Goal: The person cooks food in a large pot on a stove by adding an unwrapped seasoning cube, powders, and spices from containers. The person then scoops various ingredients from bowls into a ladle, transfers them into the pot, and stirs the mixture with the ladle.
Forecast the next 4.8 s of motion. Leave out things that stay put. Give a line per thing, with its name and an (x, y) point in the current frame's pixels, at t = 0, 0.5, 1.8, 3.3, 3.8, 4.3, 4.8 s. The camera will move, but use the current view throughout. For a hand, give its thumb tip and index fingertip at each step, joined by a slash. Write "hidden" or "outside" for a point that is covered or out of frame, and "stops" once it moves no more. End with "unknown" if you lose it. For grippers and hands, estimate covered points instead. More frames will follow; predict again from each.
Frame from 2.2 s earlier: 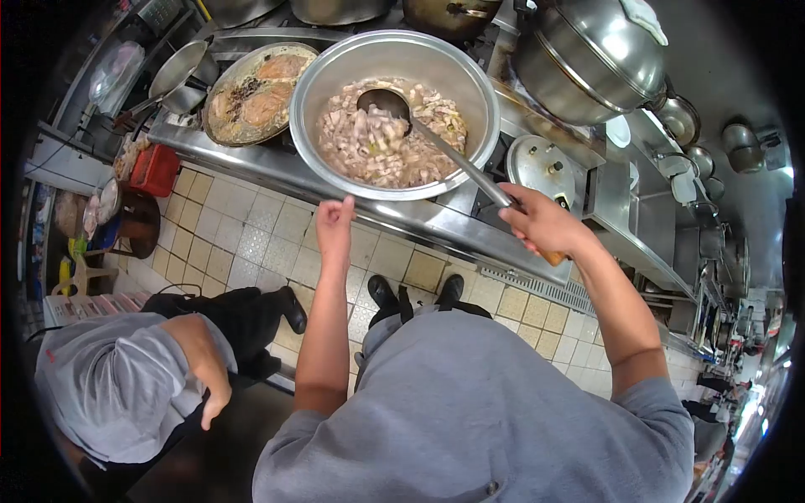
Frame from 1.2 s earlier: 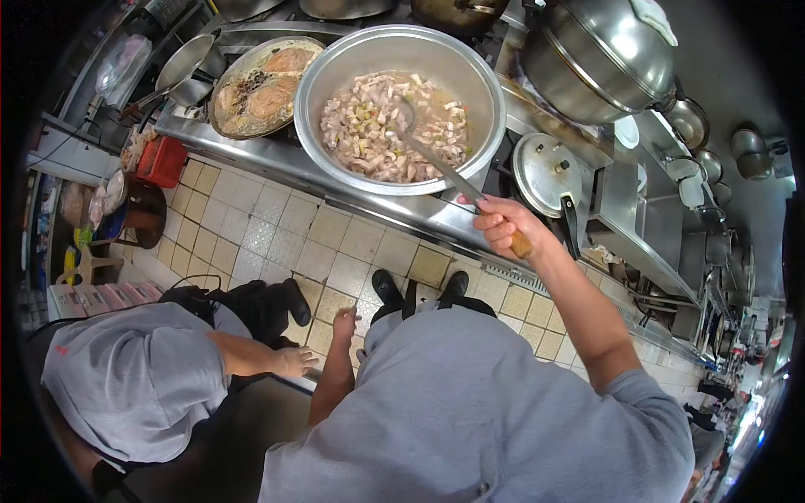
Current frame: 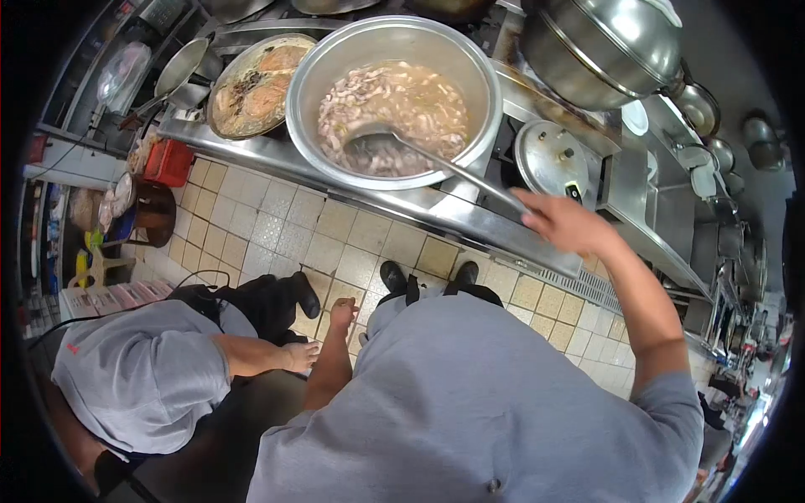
long steel ladle with wooden handle: (453, 169) (409, 118) (442, 115) (482, 129) stops
left hand: (352, 294)/(353, 296) (353, 307)/(353, 311) (357, 291)/(357, 295) (366, 288)/(363, 291) stops
right hand: (530, 218)/(519, 191) (478, 155)/(460, 126) (520, 161)/(493, 133) (512, 205)/(518, 181) stops

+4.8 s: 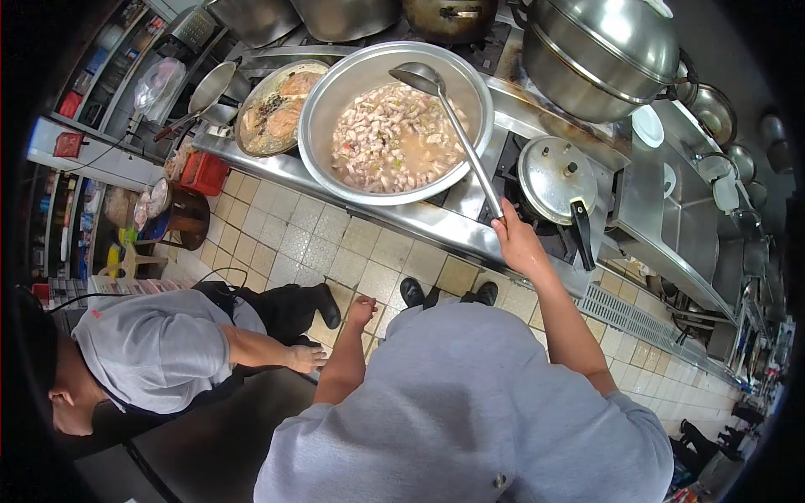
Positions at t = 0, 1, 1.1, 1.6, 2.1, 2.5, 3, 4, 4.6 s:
long steel ladle with wooden handle: (467, 143) (443, 158) (442, 150) (442, 155) (464, 173) (409, 151) (502, 107) (473, 148) (451, 165)
left hand: (375, 296)/(372, 298) (374, 307)/(373, 311) (374, 312)/(373, 316) (372, 306)/(370, 308) (367, 309)/(367, 310) (371, 303)/(370, 305) (375, 319)/(375, 321) (373, 303)/(373, 306) (379, 202)/(394, 202)
right hand: (496, 218)/(504, 196) (517, 195)/(502, 165) (504, 184)/(492, 158) (505, 192)/(497, 173) (549, 196)/(538, 177) (488, 165)/(464, 146) (616, 100)/(583, 79) (529, 216)/(531, 192) (507, 213)/(501, 195)

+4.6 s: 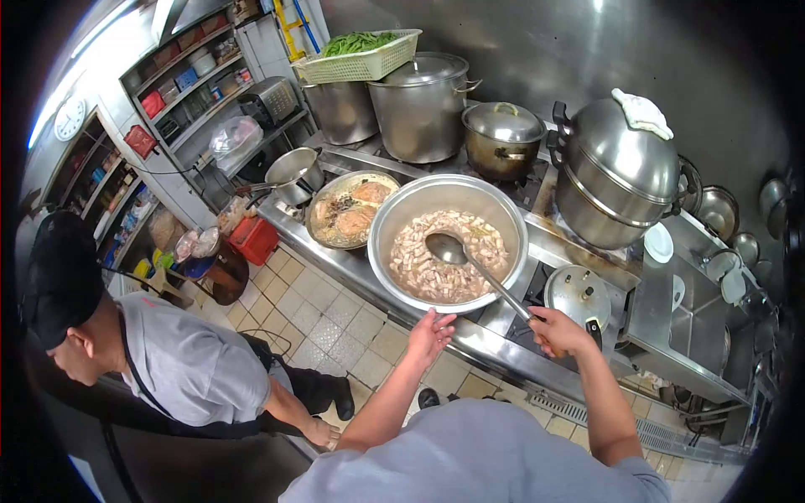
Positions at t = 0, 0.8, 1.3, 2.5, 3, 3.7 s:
long steel ladle with wooden handle: (494, 284) (491, 275) (485, 277) (501, 288) (499, 288) (509, 274)
left hand: (430, 308)/(442, 311) (421, 351)/(426, 356) (404, 394)/(405, 397) (404, 392)/(404, 395) (404, 398)/(404, 402) (408, 391)/(408, 394)
right hand: (533, 323)/(529, 310) (514, 353)/(519, 356) (506, 348)/(510, 346) (496, 360)/(494, 360) (498, 360)/(496, 361) (521, 352)/(528, 349)

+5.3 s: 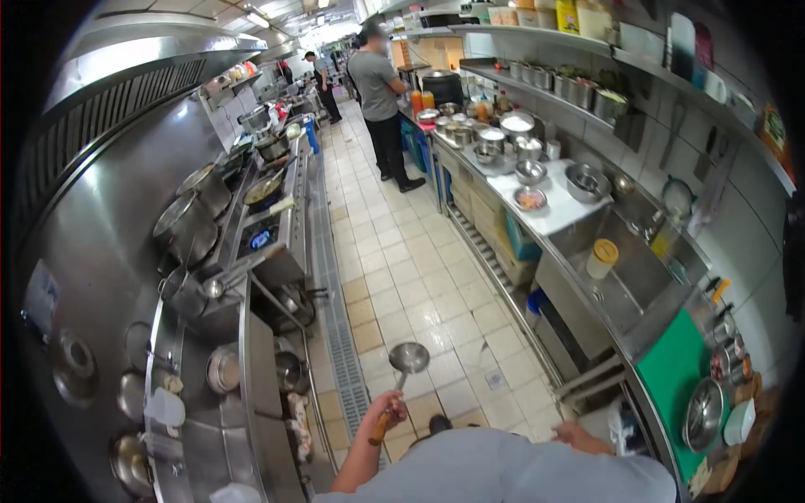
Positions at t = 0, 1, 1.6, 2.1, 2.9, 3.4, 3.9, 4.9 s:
long steel ladle with wooden handle: (398, 390) (396, 207) (385, 128) (388, 123) (391, 116) (398, 133) (402, 132) (405, 121)
left hand: (400, 390)/(397, 394) (393, 211)/(397, 211) (371, 130)/(379, 134) unknown
right hand: (558, 425)/(553, 434) (475, 216)/(474, 219) (434, 163)/(433, 167) unknown

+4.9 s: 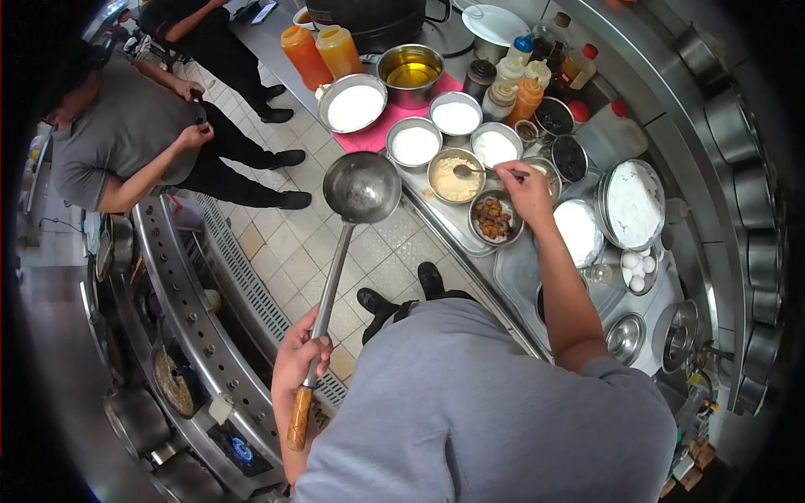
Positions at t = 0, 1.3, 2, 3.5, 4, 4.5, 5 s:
long steel ladle with wooden handle: (331, 289) (357, 239) (369, 234) (314, 260) (324, 263) (324, 265) (331, 290)
small metal seasoning spoon: (477, 171) (463, 190) (510, 168) (431, 150) (426, 142) (424, 151) (440, 145)
left hand: (328, 339)/(327, 300) (350, 287)/(358, 243) (359, 276)/(367, 235) (309, 301)/(317, 265) (327, 299)/(323, 259) (325, 306)/(324, 265) (330, 318)/(334, 280)
right hand: (500, 168)/(497, 167) (481, 186)/(478, 184) (509, 161)/(505, 161) (440, 142)/(439, 140) (455, 129)/(449, 131) (437, 141)/(434, 142) (446, 136)/(446, 136)

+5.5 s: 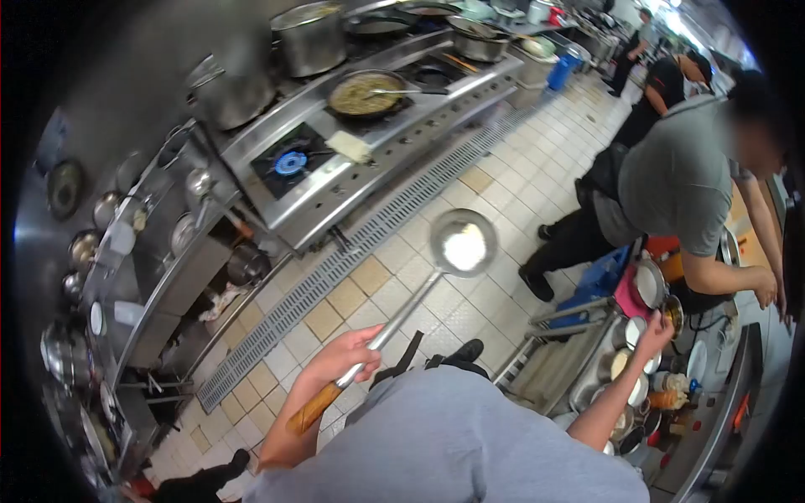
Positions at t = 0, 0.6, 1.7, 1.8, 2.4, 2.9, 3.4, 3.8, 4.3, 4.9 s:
long steel ladle with wooden handle: (396, 322) (188, 395) outside outside outside outside hidden (93, 460) (95, 459) hidden
left hand: (379, 355)/(391, 324) (198, 383)/(195, 381) outside outside outside unknown
right hand: (650, 306)/(656, 311) (204, 414)/(205, 414) outside outside outside outside unknown

